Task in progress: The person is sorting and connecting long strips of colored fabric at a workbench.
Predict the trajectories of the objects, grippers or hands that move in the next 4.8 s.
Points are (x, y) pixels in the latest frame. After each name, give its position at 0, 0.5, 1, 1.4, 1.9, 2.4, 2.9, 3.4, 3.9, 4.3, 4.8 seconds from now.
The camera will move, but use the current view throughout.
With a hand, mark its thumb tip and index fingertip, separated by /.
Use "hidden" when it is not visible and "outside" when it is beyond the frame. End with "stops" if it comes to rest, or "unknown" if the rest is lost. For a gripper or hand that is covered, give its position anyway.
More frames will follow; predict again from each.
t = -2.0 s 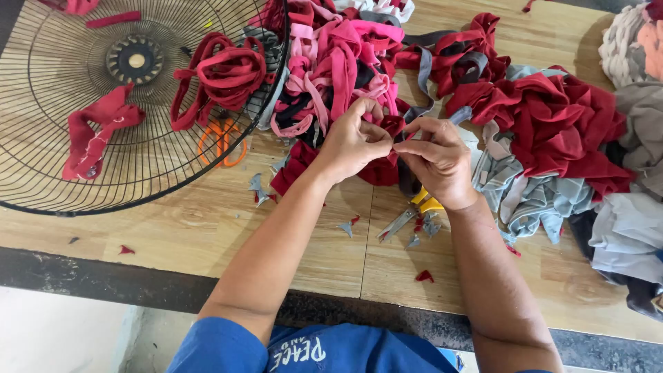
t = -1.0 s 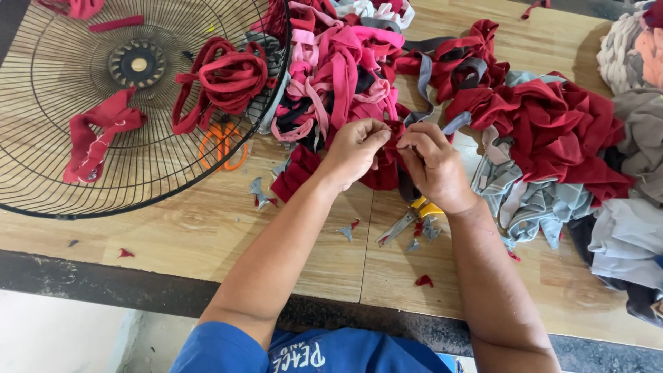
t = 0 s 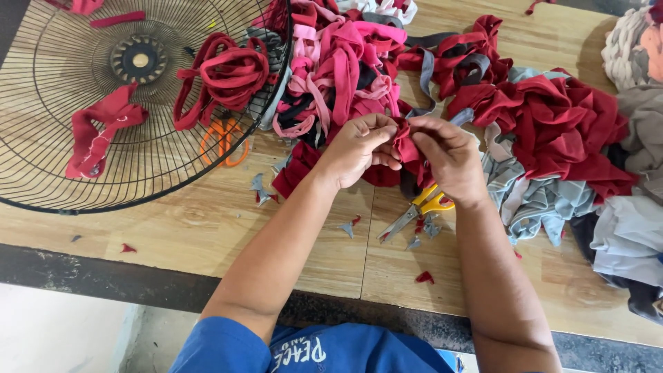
dark red fabric strip: (404, 145) (396, 151) (396, 146) (400, 144) (404, 147) (403, 142) (406, 144) (404, 144) (384, 143) (408, 132) (395, 177)
left hand: (395, 128)/(398, 129) (395, 131)/(399, 130) (390, 114)/(393, 113) (399, 136)/(401, 126) (404, 127)/(405, 136) (402, 132)/(398, 125) (399, 141)/(394, 138) (402, 141)/(399, 142) (362, 106)/(360, 112) (358, 110)/(355, 102) (399, 127)/(406, 123)
right hand: (413, 137)/(409, 123) (402, 144)/(402, 138) (403, 146)/(405, 142) (408, 142)/(407, 129) (414, 136)/(411, 129) (431, 121)/(421, 128) (428, 153)/(424, 145) (406, 159)/(402, 161) (395, 148)/(399, 173) (523, 109)/(526, 137) (395, 137)/(401, 157)

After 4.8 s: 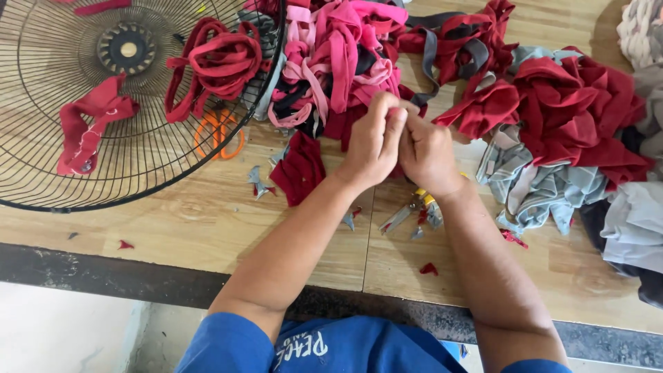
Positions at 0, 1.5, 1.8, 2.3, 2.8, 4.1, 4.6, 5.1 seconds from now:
dark red fabric strip: (398, 166) (442, 116) (436, 137) (440, 118) (442, 115) (395, 138) (402, 145) (396, 145)
left hand: (402, 114)/(409, 109) (439, 75)/(432, 73) (442, 74)/(436, 75) (421, 124)/(415, 121) (415, 133)/(412, 126) (400, 105)/(401, 103) (414, 116)/(416, 113) (405, 117)/(406, 110)
right hand: (398, 124)/(404, 145) (444, 68)/(455, 93) (445, 65)/(452, 96) (465, 74)/(489, 107) (500, 54)/(496, 85) (406, 120)/(409, 115) (418, 118)/(420, 108) (408, 119)/(412, 114)

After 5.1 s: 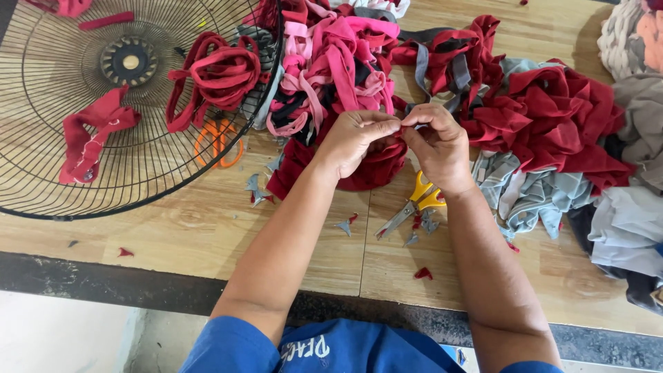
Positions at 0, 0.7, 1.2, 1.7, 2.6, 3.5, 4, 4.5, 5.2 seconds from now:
dark red fabric strip: (390, 151) (405, 133) (394, 115) (431, 136) (433, 127) (416, 134) (418, 134) (411, 127) (412, 135)
left hand: (398, 124)/(398, 118) (404, 110)/(405, 113) (313, 66)/(316, 68) (419, 137)/(424, 99) (408, 116)/(422, 81) (401, 124)/(412, 121) (410, 136)/(412, 136) (402, 117)/(408, 118) (404, 128)/(405, 125)
right hand: (401, 126)/(404, 122) (420, 116)/(423, 114) (443, 124)/(442, 114) (441, 133)/(438, 121) (449, 127)/(445, 119) (430, 133)/(431, 129) (420, 135)/(420, 122) (416, 119)/(421, 120) (414, 127)/(418, 118)

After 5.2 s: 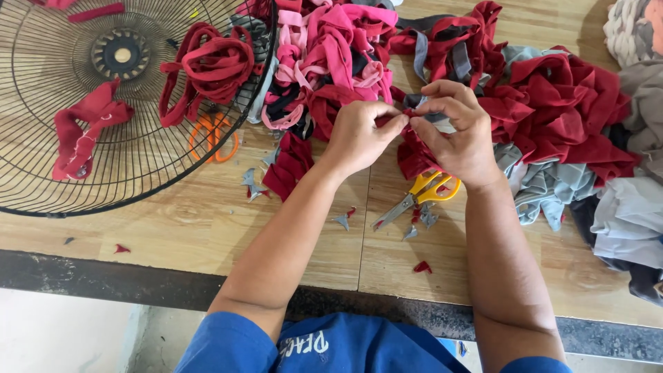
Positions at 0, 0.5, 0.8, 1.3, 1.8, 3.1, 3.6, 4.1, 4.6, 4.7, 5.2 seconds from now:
left hand: (403, 122)/(403, 118) (413, 121)/(415, 116) (410, 127)/(411, 116) (401, 127)/(400, 117) (408, 121)/(408, 109) (400, 121)/(411, 114) (394, 119)/(397, 125) (398, 124)/(400, 118) (394, 128)/(395, 121) (394, 129)/(394, 122) (389, 125)/(390, 119)
right hand: (412, 120)/(416, 111) (435, 114)/(433, 116) (437, 105)/(425, 107) (416, 130)/(416, 124) (412, 126)/(414, 118) (409, 123)/(410, 118) (403, 123)/(405, 116) (420, 119)/(416, 118) (414, 131)/(416, 124) (416, 129)/(418, 124) (412, 131)/(419, 98)

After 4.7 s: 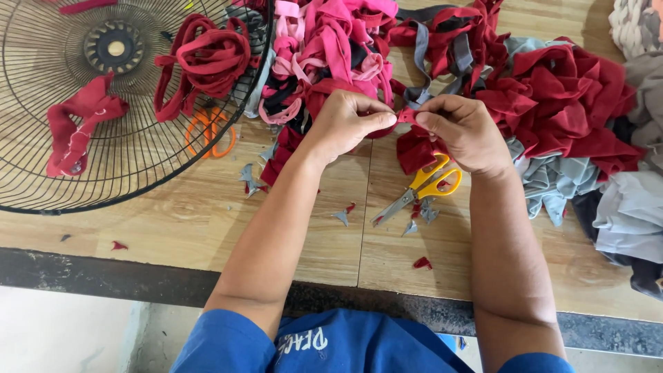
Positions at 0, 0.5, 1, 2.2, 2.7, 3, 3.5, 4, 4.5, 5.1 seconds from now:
left hand: (394, 122)/(395, 114) (389, 117)/(391, 111) (386, 114)/(382, 112) (399, 115)/(402, 106) (397, 110)/(404, 108) (391, 107)/(392, 109) (386, 106)/(384, 111) (392, 101)/(390, 107) (382, 90)/(380, 94) (388, 104)/(384, 109)
right hand: (418, 121)/(420, 117) (414, 124)/(421, 90) (401, 124)/(405, 117) (406, 108)/(414, 111) (414, 122)/(413, 116) (409, 112)/(402, 106) (415, 107)/(419, 99) (407, 113)/(409, 111) (425, 93)/(427, 97) (426, 96)/(424, 102)

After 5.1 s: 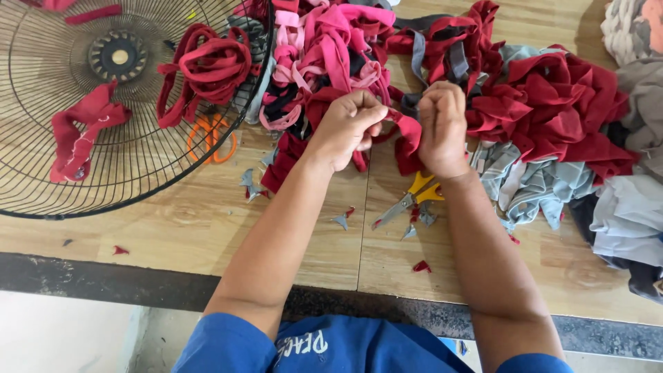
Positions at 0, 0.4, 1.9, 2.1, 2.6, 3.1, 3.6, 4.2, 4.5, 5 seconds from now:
dark red fabric strip: (405, 126) (395, 120) (407, 132) (408, 130) (404, 153) (408, 140) (407, 144) (406, 150) (427, 147) (416, 133)
left hand: (386, 107)/(382, 112) (390, 115)/(391, 117) (400, 138)/(398, 131) (386, 137)/(386, 137) (408, 138)/(389, 146) (397, 159)/(392, 157) (392, 156)/(385, 159) (390, 165)/(386, 168) (392, 165)/(383, 175) (399, 132)/(403, 92)
right hand: (424, 99)/(421, 105) (390, 127)/(394, 113) (413, 127)/(409, 132) (430, 122)/(423, 127) (402, 114)/(404, 140) (413, 112)/(438, 142) (418, 107)/(430, 112) (424, 108)/(416, 95) (479, 97)/(475, 81) (447, 96)/(451, 75)

